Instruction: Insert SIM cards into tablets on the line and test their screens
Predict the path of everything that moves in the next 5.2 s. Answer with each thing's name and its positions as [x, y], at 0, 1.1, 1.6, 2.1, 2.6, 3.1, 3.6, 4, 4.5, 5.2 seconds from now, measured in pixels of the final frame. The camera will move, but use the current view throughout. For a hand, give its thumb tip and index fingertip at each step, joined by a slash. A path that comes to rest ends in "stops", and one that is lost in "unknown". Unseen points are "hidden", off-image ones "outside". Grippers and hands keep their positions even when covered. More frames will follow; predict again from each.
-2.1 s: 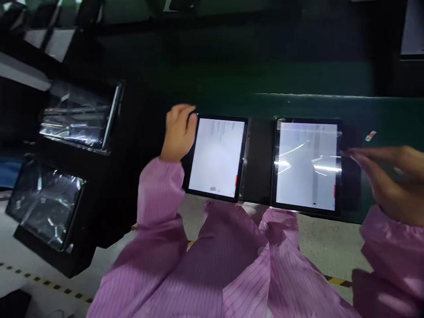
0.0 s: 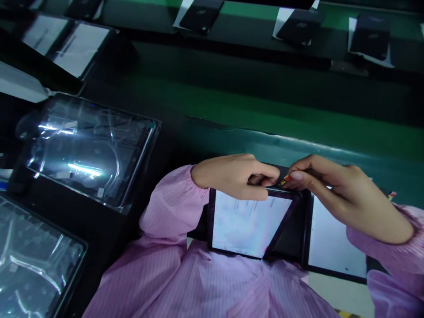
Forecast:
tablet with lit screen: [250, 223] [247, 222] [248, 224] [249, 223] [248, 221] [248, 221] [248, 219] [240, 188] [256, 188] [256, 188]
tablet with lit screen: [337, 238] [337, 238] [337, 238] [337, 238] [337, 238] [337, 238] [337, 238] [337, 238] [360, 223] [377, 226]
dark card with orange tab: [285, 180] [241, 186] [239, 186] [240, 189] [240, 186] [247, 174] [255, 161] outside [421, 179] outside
left hand: [257, 190]/[259, 192] [246, 175]/[228, 177] [245, 175]/[229, 178] [245, 173]/[228, 179] [245, 172]/[228, 177] [243, 172]/[229, 176] [212, 163]/[233, 172] [228, 127]/[235, 137] [347, 164]/[342, 169] [410, 195]/outside
right hand: [293, 176]/[289, 179] [243, 182]/[251, 187] [241, 188]/[248, 195] [243, 190]/[250, 190] [243, 187]/[246, 191] [242, 185]/[247, 191] [257, 156]/[262, 157] outside outside/[423, 181] outside

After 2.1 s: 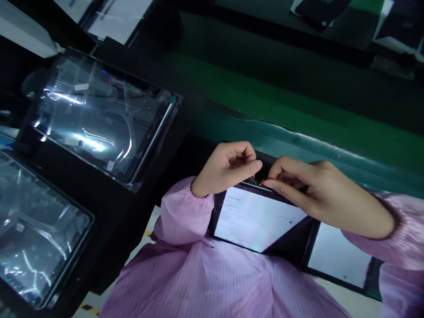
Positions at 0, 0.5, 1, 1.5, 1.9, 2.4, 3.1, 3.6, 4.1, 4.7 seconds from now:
tablet with lit screen: [258, 219] [256, 217] [256, 217] [255, 215] [247, 182] [267, 185] stops
tablet with lit screen: [340, 256] [340, 256] [340, 256] [340, 256] [340, 256] [379, 239] [390, 243] [416, 246] [408, 249] [408, 249]
dark card with orange tab: [262, 184] [261, 181] [271, 169] [282, 156] outside outside outside outside outside outside
left hand: [271, 168]/[249, 172] [270, 166]/[249, 169] [266, 166]/[249, 168] [232, 152]/[250, 165] [250, 116]/[254, 128] [370, 175]/[362, 180] outside outside outside outside
right hand: [267, 185]/[272, 187] [265, 182]/[266, 187] [262, 180]/[266, 187] [287, 151]/[291, 153] outside outside outside outside outside outside

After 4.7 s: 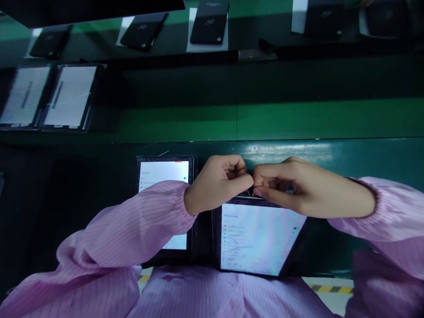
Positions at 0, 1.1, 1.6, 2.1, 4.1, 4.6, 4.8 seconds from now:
tablet with lit screen: [164, 205] [164, 205] [164, 205] [157, 211] [245, 98] stops
tablet with lit screen: [260, 238] [249, 231] [247, 221] [245, 227] [274, 103] stops
black foam tray: [204, 231] [204, 231] [204, 231] [197, 217] [291, 104] stops
tablet with barcode stickers: [25, 95] [25, 95] [25, 95] [59, 87] [177, 230] [170, 239] [170, 239]
tablet with barcode stickers: [70, 95] [70, 95] [70, 95] [116, 82] [251, 229] [242, 244] [242, 244]
black foam tray: [47, 97] [47, 97] [47, 97] [84, 90] [215, 234] [204, 247] [204, 247]
dark card with orange tab: [254, 191] [310, 144] hidden hidden [307, 226] [267, 249] [254, 243]
left hand: [249, 181]/[238, 182] [241, 165]/[234, 168] unknown
right hand: [260, 192]/[272, 199] [322, 141]/[322, 146] [263, 302]/[257, 299] [182, 262]/[187, 258] [318, 237]/[311, 227] [273, 256]/[272, 253] [257, 250]/[254, 246]

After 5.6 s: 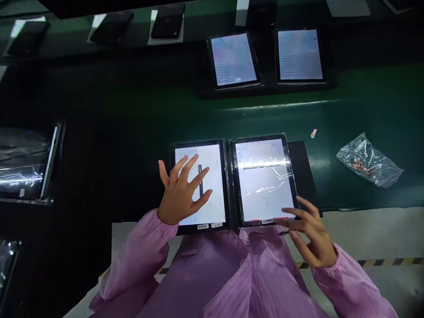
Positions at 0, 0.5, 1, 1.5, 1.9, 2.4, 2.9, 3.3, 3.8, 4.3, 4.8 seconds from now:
tablet with barcode stickers: [200, 185] [200, 185] [200, 185] [200, 185] [200, 185] [200, 185] [198, 189] [169, 195] [180, 200] stops
dark card with orange tab: [284, 232] [314, 188] [299, 178] [291, 229] [288, 225] [289, 224] [249, 188] [200, 143] [200, 150] [197, 144] [163, 159]
left hand: [210, 188]/[208, 171] [216, 205]/[217, 189] [167, 192]/[170, 182] [192, 185]/[198, 174] [203, 178]/[206, 164] [209, 169]/[211, 157] [176, 134]/[190, 137] [138, 159]/[163, 160] [149, 171]/[169, 167] [171, 157]/[155, 154] [145, 154]/[131, 156]
right hand: [293, 228]/[285, 227] [316, 188]/[314, 189] [303, 179]/[299, 181] [297, 227]/[297, 232] [294, 224]/[292, 230] [293, 220]/[291, 225] [269, 167]/[264, 167] [176, 134]/[175, 133] [172, 141]/[179, 143] [167, 137]/[179, 141] [142, 154]/[148, 158]

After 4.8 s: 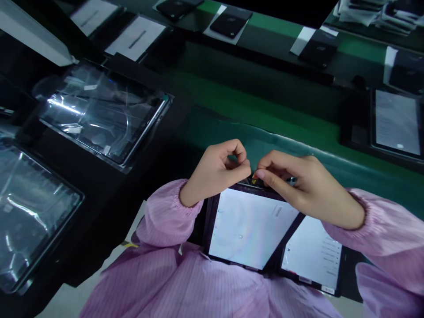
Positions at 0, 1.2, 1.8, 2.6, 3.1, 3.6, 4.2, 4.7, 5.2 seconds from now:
tablet with barcode stickers: [250, 227] [243, 216] stops
tablet with barcode stickers: [313, 247] [313, 247] [332, 238] [358, 270] [355, 262] [354, 259] [337, 248] [311, 235] [311, 235]
dark card with orange tab: [255, 178] [260, 162] [260, 162] [260, 162] [260, 162] [260, 162] [260, 162] [253, 162] [246, 161]
white SIM card with red tab: [377, 204] [377, 204] [392, 204] [421, 219] outside outside hidden hidden hidden
left hand: [249, 169]/[238, 167] [274, 143]/[268, 136] [352, 175]/[344, 181] outside outside outside/[415, 228] [411, 199]/[382, 207] [311, 161]/[302, 155] [227, 262]/[203, 210]
right hand: [259, 174]/[261, 180] [415, 217]/[412, 217] [400, 202]/[399, 207] unknown

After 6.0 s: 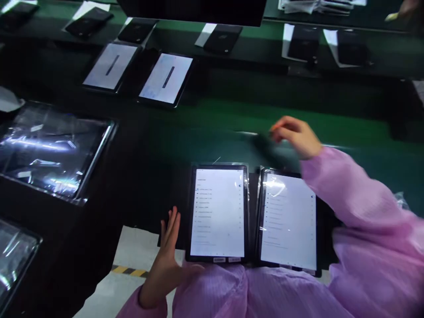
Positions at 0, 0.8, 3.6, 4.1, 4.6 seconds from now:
tablet with barcode stickers: [218, 213] [218, 213] [243, 95] [271, 84] [271, 84]
tablet with barcode stickers: [289, 220] [289, 220] [306, 102] [329, 93] [329, 93]
black foam tray: [253, 217] [253, 217] [287, 104] [317, 101] [317, 101]
tablet with protective film: [111, 65] [111, 65] outside [177, 145] [214, 198]
tablet with protective film: [166, 79] [166, 79] outside [334, 227] [301, 222]
black foam tray: [138, 73] [138, 73] outside [252, 171] [256, 207]
dark card with orange tab: [272, 133] hidden hidden hidden [358, 205]
white SIM card with red tab: hidden [294, 165] hidden hidden [371, 207]
left hand: [208, 263]/[180, 213] [264, 263]/[271, 211] [159, 8]/[164, 7] [237, 214]/[243, 210] [257, 236]/[269, 245]
right hand: [260, 139]/[265, 138] [291, 169]/[291, 172] [260, 106]/[269, 99] unknown

